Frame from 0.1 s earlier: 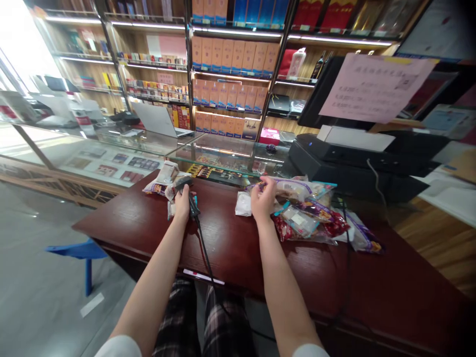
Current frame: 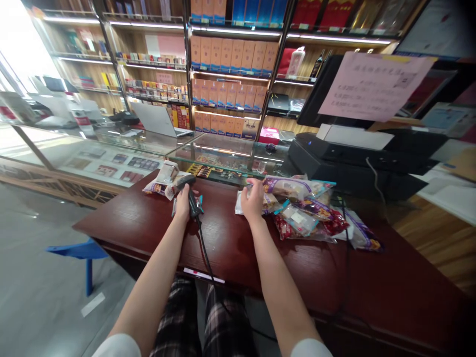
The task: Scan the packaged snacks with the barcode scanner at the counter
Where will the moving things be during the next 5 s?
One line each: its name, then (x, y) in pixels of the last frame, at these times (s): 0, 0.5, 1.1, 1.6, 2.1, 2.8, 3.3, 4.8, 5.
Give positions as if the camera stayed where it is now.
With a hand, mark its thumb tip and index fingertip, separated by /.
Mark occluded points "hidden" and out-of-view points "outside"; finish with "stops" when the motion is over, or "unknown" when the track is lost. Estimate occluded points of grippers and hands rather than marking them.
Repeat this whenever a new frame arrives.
black barcode scanner: (189, 193) (201, 197) (186, 194) (188, 195) (194, 195) (202, 197) (202, 197) (207, 202) (209, 204)
small teal-edged snack packet: (195, 205) (212, 210) (207, 210) (216, 201) (239, 183) (235, 186) (254, 182) (243, 185) (242, 185)
left hand: (188, 183)/(193, 189) (199, 186)/(208, 193) (179, 185)/(191, 189) (181, 185)/(192, 190) (190, 186)/(200, 191) (200, 187)/(210, 195) (200, 187)/(209, 195) (207, 190)/(217, 199) (208, 192)/(219, 202)
right hand: (247, 189)/(246, 181) (222, 206)/(220, 199) (212, 213)/(211, 207) (222, 208)/(224, 195) (239, 193)/(250, 178) (237, 193)/(240, 187) (258, 187)/(252, 184) (242, 189)/(243, 184) (242, 188)/(243, 184)

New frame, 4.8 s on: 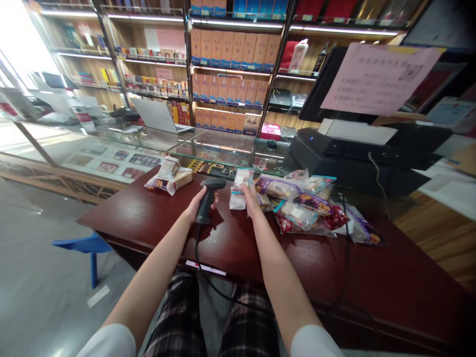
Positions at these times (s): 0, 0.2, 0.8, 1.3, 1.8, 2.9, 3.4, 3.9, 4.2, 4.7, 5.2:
black barcode scanner: (208, 196) (210, 198) (210, 199) (206, 198) (202, 200) (181, 186) (150, 184) (161, 189) (163, 192) (166, 193) (167, 193)
small teal-edged snack packet: (243, 180) (243, 181) (241, 182) (244, 184) (248, 186) stops
white-wrapped beige cake packet: (180, 179) (180, 179) (180, 179) (180, 179) (180, 179) (180, 179) (182, 181) (195, 185) (201, 195) (220, 189) (222, 189)
left hand: (207, 185)/(218, 194) (208, 187)/(219, 197) (207, 186)/(219, 197) (206, 186)/(213, 196) (199, 188)/(208, 193) (175, 175)/(186, 180) (142, 176)/(156, 180) (157, 180)/(169, 183) (161, 181)/(171, 186) (164, 183)/(177, 187) (164, 182)/(179, 188)
right hand: (243, 184)/(243, 179) (243, 183)/(243, 179) (239, 185)/(242, 180) (242, 185)/(251, 180) (245, 189)/(259, 179) (220, 191)/(216, 184) (187, 187)/(181, 173) (197, 187)/(191, 180) (204, 195)/(197, 188) (222, 188)/(220, 186) (218, 193)/(220, 188)

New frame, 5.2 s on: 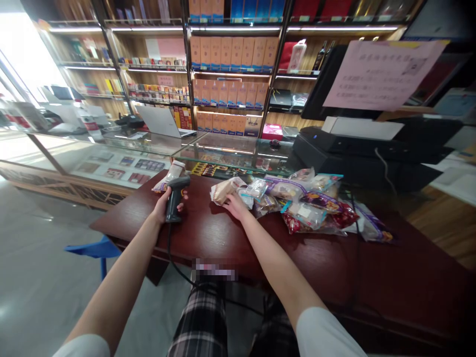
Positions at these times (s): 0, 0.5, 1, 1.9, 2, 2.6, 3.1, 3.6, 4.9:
black barcode scanner: (175, 196) (179, 199) (180, 202) (182, 207) (182, 207) (183, 205) (180, 199) (158, 195) (157, 195)
white-wrapped beige cake packet: (227, 190) (225, 194) (222, 193) (222, 190) (222, 190) (222, 188) (225, 186) (225, 180) (228, 189)
left hand: (171, 186)/(186, 191) (175, 187)/(190, 193) (178, 189)/(193, 197) (184, 194)/(195, 203) (184, 194)/(195, 204) (183, 191)/(194, 202) (177, 187)/(190, 193) (148, 185)/(164, 185) (146, 188)/(160, 187)
right hand: (224, 195)/(225, 189) (232, 185)/(226, 189) (222, 195)/(225, 188) (214, 198)/(224, 190) (214, 199)/(223, 189) (216, 197)/(223, 187) (222, 193)/(226, 183) (219, 200)/(216, 194) (176, 177)/(182, 169)

